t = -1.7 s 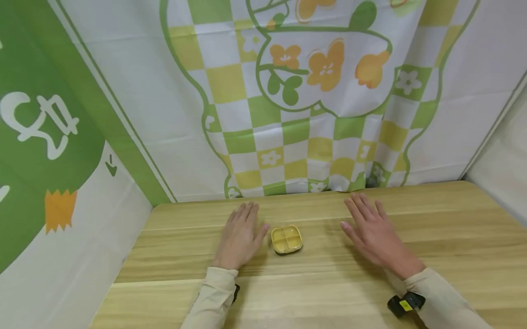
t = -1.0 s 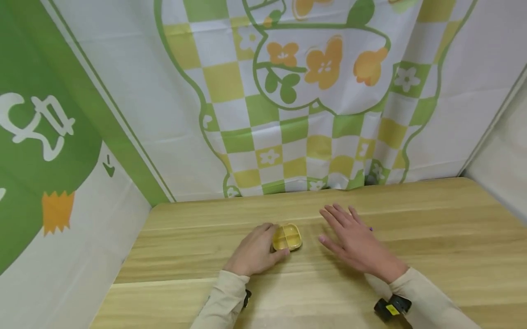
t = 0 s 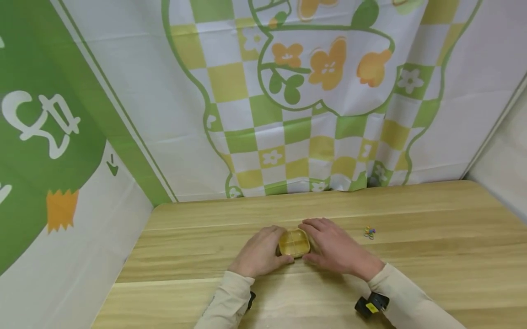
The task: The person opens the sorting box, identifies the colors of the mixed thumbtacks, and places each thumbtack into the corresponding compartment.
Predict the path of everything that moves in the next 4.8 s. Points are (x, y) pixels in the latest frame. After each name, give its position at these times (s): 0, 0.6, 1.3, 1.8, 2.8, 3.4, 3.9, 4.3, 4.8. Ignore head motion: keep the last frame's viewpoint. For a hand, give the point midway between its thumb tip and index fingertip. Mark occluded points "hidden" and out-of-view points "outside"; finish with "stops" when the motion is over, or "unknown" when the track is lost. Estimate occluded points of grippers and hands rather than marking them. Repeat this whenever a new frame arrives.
left hand: (282, 243) (286, 247) (285, 253) stops
right hand: (293, 238) (295, 244) stops

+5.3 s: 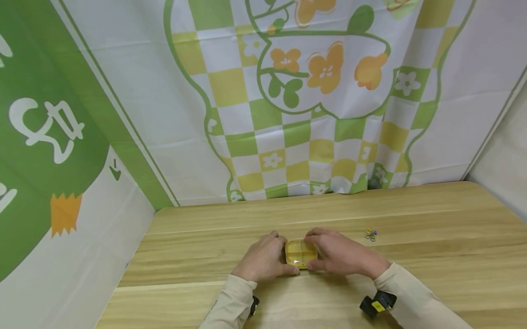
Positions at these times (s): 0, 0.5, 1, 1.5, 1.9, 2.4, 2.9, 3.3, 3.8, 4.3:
right hand: (296, 250) (297, 250) (297, 250) (297, 247) (297, 245) (297, 239) (298, 234) (300, 233) (305, 235) (305, 231)

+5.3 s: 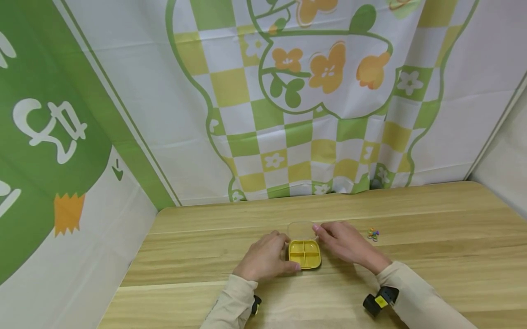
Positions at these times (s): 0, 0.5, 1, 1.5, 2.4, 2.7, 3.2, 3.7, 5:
right hand: (307, 230) (307, 229) (313, 229) (316, 228) (326, 222) (329, 220) (339, 217) (345, 217) (360, 220)

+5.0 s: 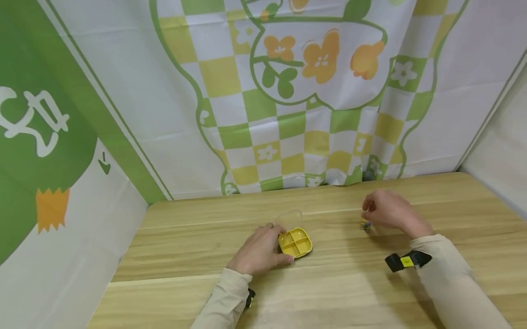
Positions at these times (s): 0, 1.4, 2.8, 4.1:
right hand: (353, 213) (360, 220) stops

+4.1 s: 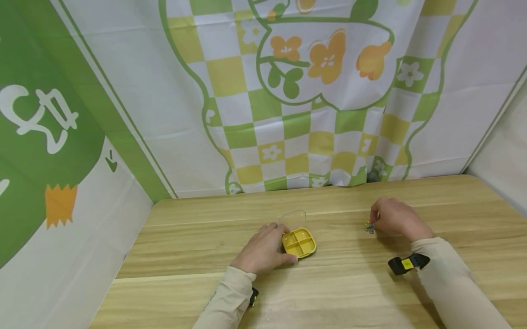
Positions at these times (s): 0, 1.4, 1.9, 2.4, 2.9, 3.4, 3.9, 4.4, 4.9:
purple thumbtack: (373, 224) (358, 217) (351, 217) (340, 222) (329, 229) (320, 237) (314, 241) (311, 244) (310, 245)
right hand: (366, 223) (348, 216) (341, 217) (331, 222) (320, 228) (312, 235) (306, 239) (303, 243) (301, 244)

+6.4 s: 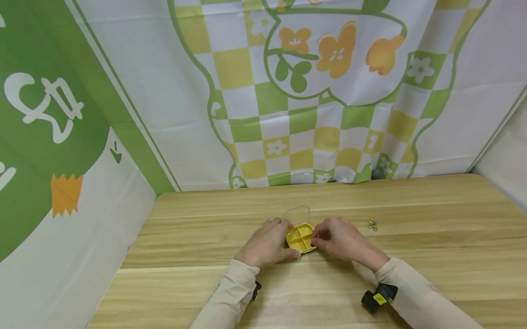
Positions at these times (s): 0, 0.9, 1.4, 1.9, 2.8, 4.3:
right hand: (304, 239) (316, 229) (324, 227) (327, 227) (337, 221) (367, 227)

